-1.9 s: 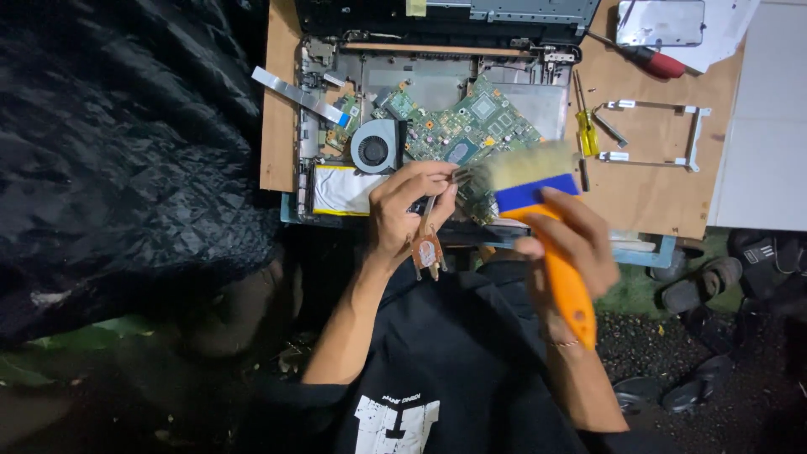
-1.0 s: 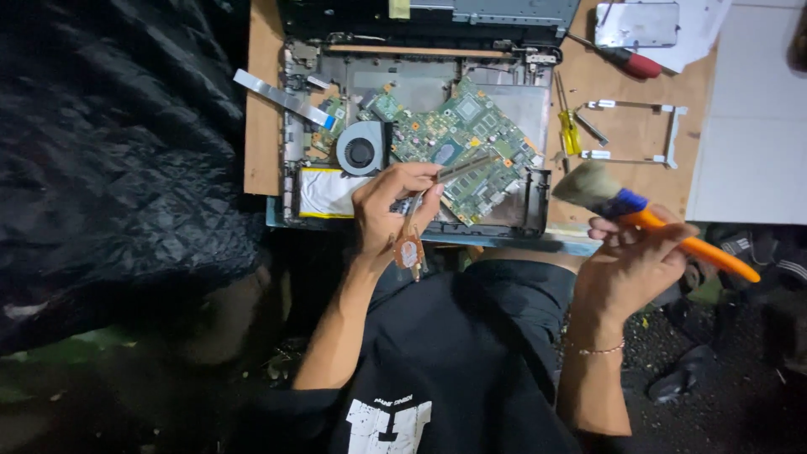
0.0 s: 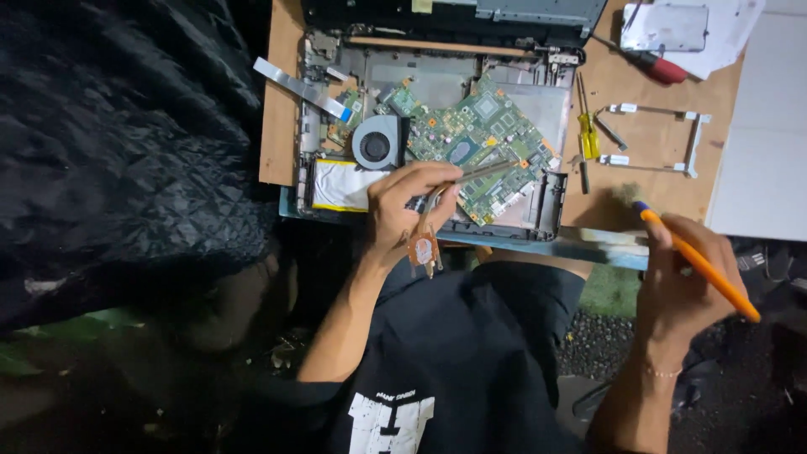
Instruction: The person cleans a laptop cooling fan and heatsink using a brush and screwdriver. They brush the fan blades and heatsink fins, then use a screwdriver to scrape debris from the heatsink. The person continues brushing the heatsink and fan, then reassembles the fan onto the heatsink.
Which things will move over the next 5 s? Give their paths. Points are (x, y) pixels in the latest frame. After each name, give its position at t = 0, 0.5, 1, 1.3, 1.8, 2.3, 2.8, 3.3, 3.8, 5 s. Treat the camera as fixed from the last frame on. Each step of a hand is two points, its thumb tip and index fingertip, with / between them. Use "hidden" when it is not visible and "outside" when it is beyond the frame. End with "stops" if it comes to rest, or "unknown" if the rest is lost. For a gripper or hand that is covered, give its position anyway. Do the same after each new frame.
orange-handled paintbrush: (675, 240) (542, 233) (540, 241) (582, 251) (555, 246) (538, 244) (583, 191) (558, 173) (574, 188) (543, 241)
right hand: (650, 215)/(664, 218) (510, 222)/(516, 204) (505, 238)/(509, 222) (566, 250)/(559, 227) (528, 247)/(527, 226) (503, 240)/(509, 228) (548, 181)/(557, 174) (516, 175)/(518, 163) (544, 183)/(542, 172) (515, 235)/(514, 231)

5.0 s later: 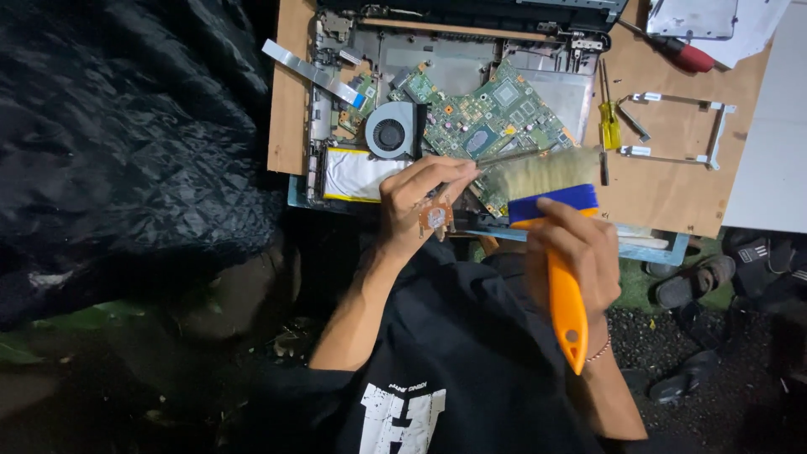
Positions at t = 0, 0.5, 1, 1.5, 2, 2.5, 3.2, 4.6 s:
orange-handled paintbrush: (559, 236) (650, 243) (737, 247) (730, 224) (675, 212) (558, 230) (546, 226) (530, 229)
left hand: (472, 181)/(470, 169) (473, 176)/(467, 167) (473, 175)/(464, 166) (472, 173)/(465, 166) (474, 175)/(467, 166) (469, 172)/(463, 163) (467, 184)/(473, 176) (449, 170)/(468, 176)
right hand: (530, 229)/(528, 225) (633, 234)/(652, 231) (715, 228)/(731, 225) (700, 196)/(709, 200) (648, 201)/(673, 181) (533, 218)/(533, 208) (524, 221)/(520, 208) (508, 222)/(503, 217)

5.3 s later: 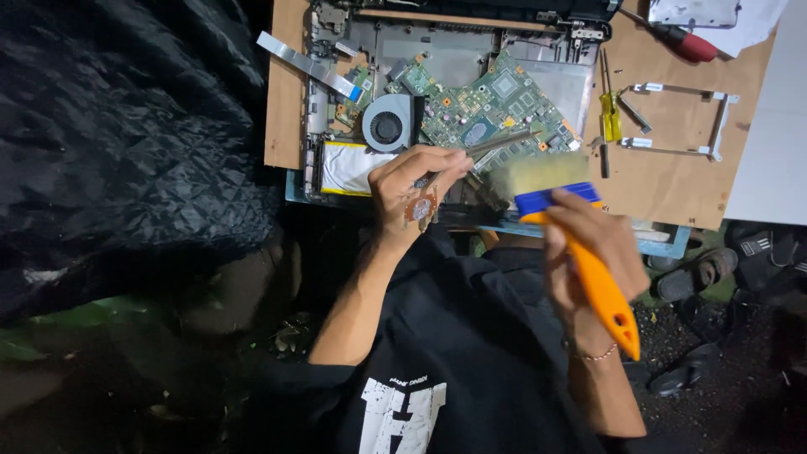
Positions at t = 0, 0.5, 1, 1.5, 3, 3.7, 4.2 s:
orange-handled paintbrush: (567, 233) (567, 236) (687, 202) (660, 196) (686, 194) stops
copper heatsink with heat pipe and fins: (456, 159) (456, 160) (457, 157) (454, 159) (468, 175) (476, 175) (474, 172)
left hand: (473, 169)/(465, 158) (465, 162)/(462, 160) (464, 172)/(461, 157) (464, 164)/(458, 155) (456, 161)/(470, 166) (472, 182)/(482, 171) (470, 172)/(480, 162)
right hand: (549, 230)/(544, 215) (548, 227)/(542, 218) (674, 196)/(684, 182) (632, 206)/(645, 174) (536, 144)/(526, 147) (621, 119)/(619, 110) (606, 153)/(610, 158)

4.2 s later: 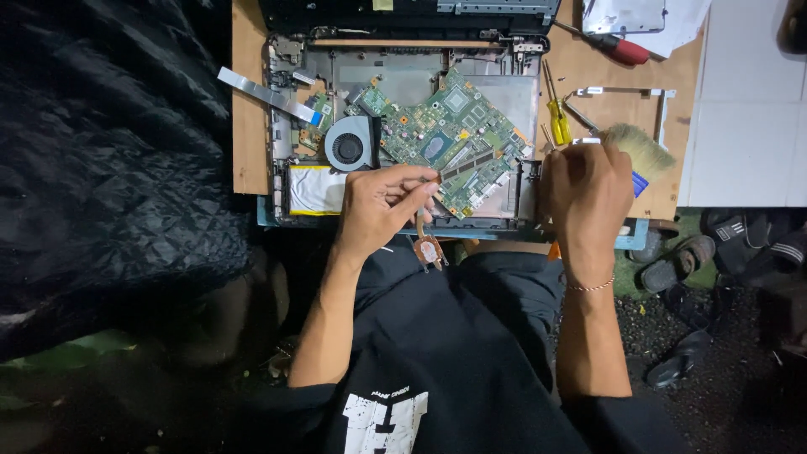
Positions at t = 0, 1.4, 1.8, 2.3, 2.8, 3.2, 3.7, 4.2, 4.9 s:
small black-handled screwdriver: (550, 144) hidden hidden hidden (731, 253) (522, 186) (448, 191) (489, 160) (490, 157)
right hand: (558, 153)/(563, 158) (546, 149)/(551, 151) (549, 145)/(557, 147) (584, 163)/(595, 153) (715, 268)/(719, 269) (549, 205)/(522, 178) (446, 186)/(445, 177) (488, 160)/(493, 160) (494, 158)/(489, 154)

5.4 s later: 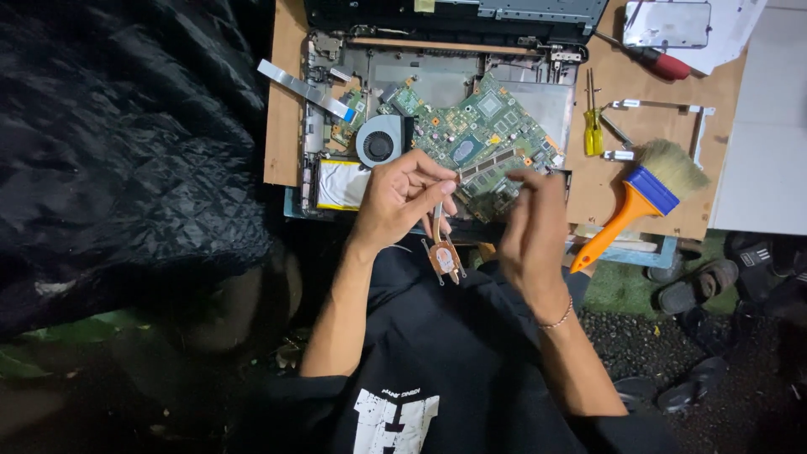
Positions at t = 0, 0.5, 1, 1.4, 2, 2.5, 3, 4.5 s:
small black-handled screwdriver: (511, 178) (504, 176) (475, 193) (487, 189) (550, 180) (539, 204) (526, 192) (578, 167)
right hand: (525, 190)/(506, 172) (511, 176)/(516, 172) (481, 186)/(485, 185) (488, 181)/(494, 179) (549, 183)/(551, 174) (545, 204)/(539, 194) (530, 196)/(527, 187) (586, 174)/(598, 168)

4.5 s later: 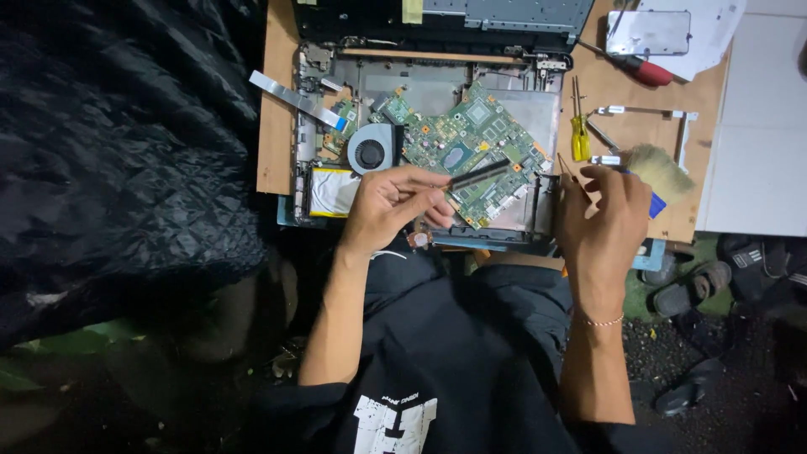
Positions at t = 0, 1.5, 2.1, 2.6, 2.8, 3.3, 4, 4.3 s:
copper heatsink with heat pipe and fins: (441, 189) (454, 273) (503, 109) (468, 156) (459, 168) (445, 174) stops
small black-handled screwdriver: (565, 172) (579, 168) (579, 168) (579, 168) (579, 168) (579, 168) (570, 173) (591, 168)
left hand: (439, 195)/(448, 181) (393, 180)/(459, 165) (426, 197)/(435, 109) (441, 198)/(468, 152) (448, 187)/(467, 154) (454, 177)/(466, 161) (444, 186)/(457, 163) (444, 188)/(456, 163)
right hand: (573, 178)/(584, 172) (582, 301)/(572, 287) (599, 130)/(581, 136) (527, 140)/(522, 154) (513, 162)/(512, 178) (579, 165)/(587, 159) (570, 189)/(580, 176) (572, 193)/(576, 187)

